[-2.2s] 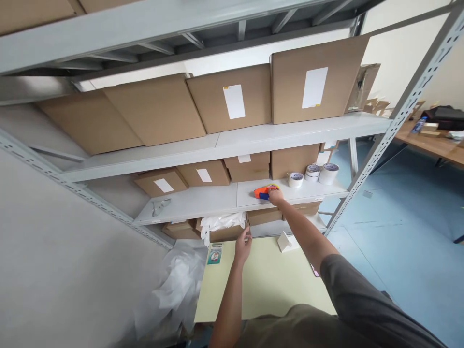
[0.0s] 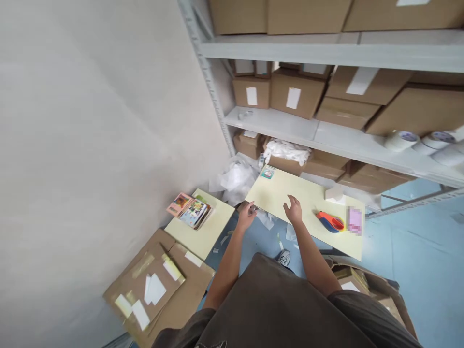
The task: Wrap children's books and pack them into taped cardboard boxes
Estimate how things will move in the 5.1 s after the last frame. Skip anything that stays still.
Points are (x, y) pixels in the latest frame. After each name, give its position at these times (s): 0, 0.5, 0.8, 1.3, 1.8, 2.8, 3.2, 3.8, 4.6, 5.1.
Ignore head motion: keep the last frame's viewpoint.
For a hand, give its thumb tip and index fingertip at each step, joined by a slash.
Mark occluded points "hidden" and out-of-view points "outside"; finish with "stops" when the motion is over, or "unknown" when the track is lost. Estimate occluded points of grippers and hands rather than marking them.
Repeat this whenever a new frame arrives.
white foam wrapping sheet: hidden hidden hidden hidden hidden (198, 156) (215, 150) (275, 173) (292, 191) (295, 208)
left hand: (256, 211)/(255, 202) (219, 223)/(216, 215) (224, 207)/(220, 201) (219, 187)/(212, 186) unknown
right hand: (285, 203)/(286, 195) (242, 210)/(242, 200) (243, 199)/(242, 190) (236, 186)/(235, 180) (229, 183)/(230, 178) (207, 171)/(204, 170) (228, 157)/(228, 156) (318, 180)/(318, 182) (331, 224)/(327, 227) unknown

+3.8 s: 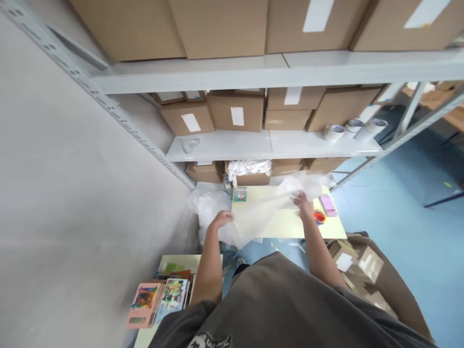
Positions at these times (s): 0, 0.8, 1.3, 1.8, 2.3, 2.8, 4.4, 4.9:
white foam wrapping sheet: (262, 210) (282, 215) (288, 224) (283, 222) (280, 216) (278, 219) (271, 219) (271, 219)
small teal children's book: (240, 194) (240, 194) (240, 194) (240, 194) (240, 194) (240, 194) (237, 203) (239, 216)
left hand: (235, 220)/(232, 220) (244, 202)/(243, 193) (258, 228)/(253, 218) (252, 225)/(247, 214) (250, 221)/(246, 211) (250, 223)/(248, 214) (233, 210)/(233, 206) (233, 222)/(231, 219)
right hand: (299, 193)/(299, 193) (322, 223)/(320, 227) unknown

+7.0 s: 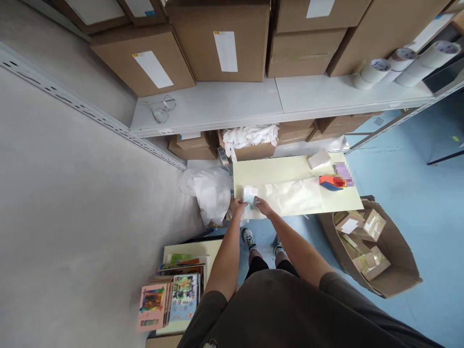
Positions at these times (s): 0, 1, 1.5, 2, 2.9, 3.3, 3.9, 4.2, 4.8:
white foam wrapping sheet: (281, 197) (277, 195) (281, 192) (269, 193) (269, 196) (249, 181) (241, 176) (241, 178) (248, 181)
small teal children's book: (250, 197) (255, 198) (270, 194) hidden hidden hidden hidden hidden hidden
left hand: (249, 201)/(245, 198) (252, 201)/(250, 199) (275, 198)/(274, 194) (259, 194)/(258, 193) (266, 201)/(264, 196) (247, 189)/(247, 185) (240, 188)/(238, 181) (246, 199)/(241, 191) (248, 256)/(240, 247)
right hand: (253, 204)/(251, 197) (259, 201)/(256, 197) (281, 201)/(279, 193) (268, 200)/(264, 194) (275, 202)/(272, 193) unknown

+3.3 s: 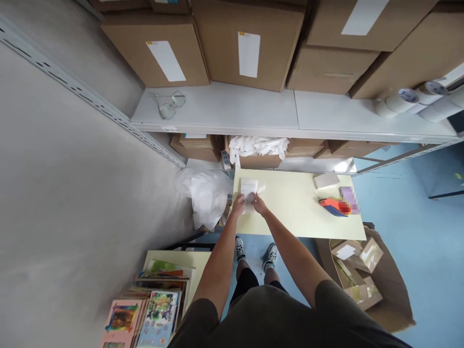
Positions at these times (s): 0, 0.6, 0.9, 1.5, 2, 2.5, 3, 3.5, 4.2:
white foam wrapping sheet: (249, 191) (242, 185) (241, 187) (246, 185) stops
small cardboard box with white labels: hidden hidden hidden outside outside outside outside outside (287, 264)
left hand: (246, 201)/(247, 196) (240, 199)/(238, 191) (245, 214)/(241, 204) (239, 282)/(231, 269) outside unknown

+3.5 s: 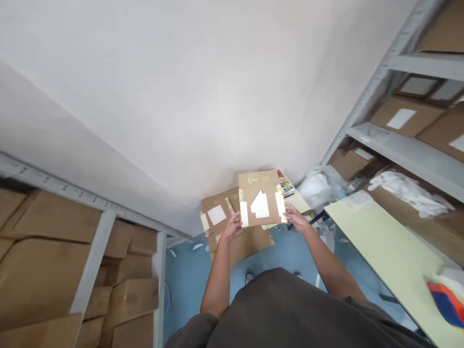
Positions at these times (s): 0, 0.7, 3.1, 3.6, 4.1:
small cardboard box with white labels: (261, 199) (396, 201) (412, 225) (412, 221) (416, 226)
left hand: (244, 222)/(243, 212) (351, 207)/(350, 198) (395, 205)/(393, 193) (388, 213)/(393, 205) (396, 213)/(395, 209)
right hand: (283, 215)/(282, 206) (424, 244)/(422, 227) (437, 255)/(435, 256) (433, 240)/(433, 240) (439, 247)/(430, 246)

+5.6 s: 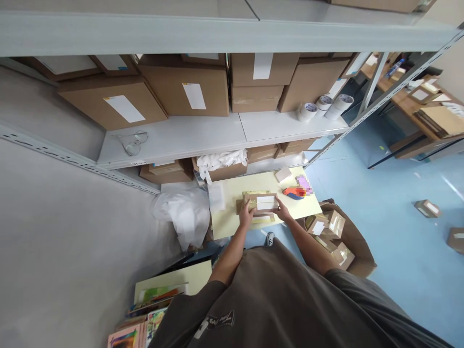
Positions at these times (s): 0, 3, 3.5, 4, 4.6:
orange and blue tape dispenser: (294, 193) (274, 196) stops
left hand: (255, 207)/(251, 197) (261, 187)/(260, 191) (259, 188)/(257, 192) (239, 193)/(239, 193) (246, 195)/(242, 196)
right hand: (270, 209)/(275, 196) (274, 203)/(272, 196) (272, 195)/(278, 196) stops

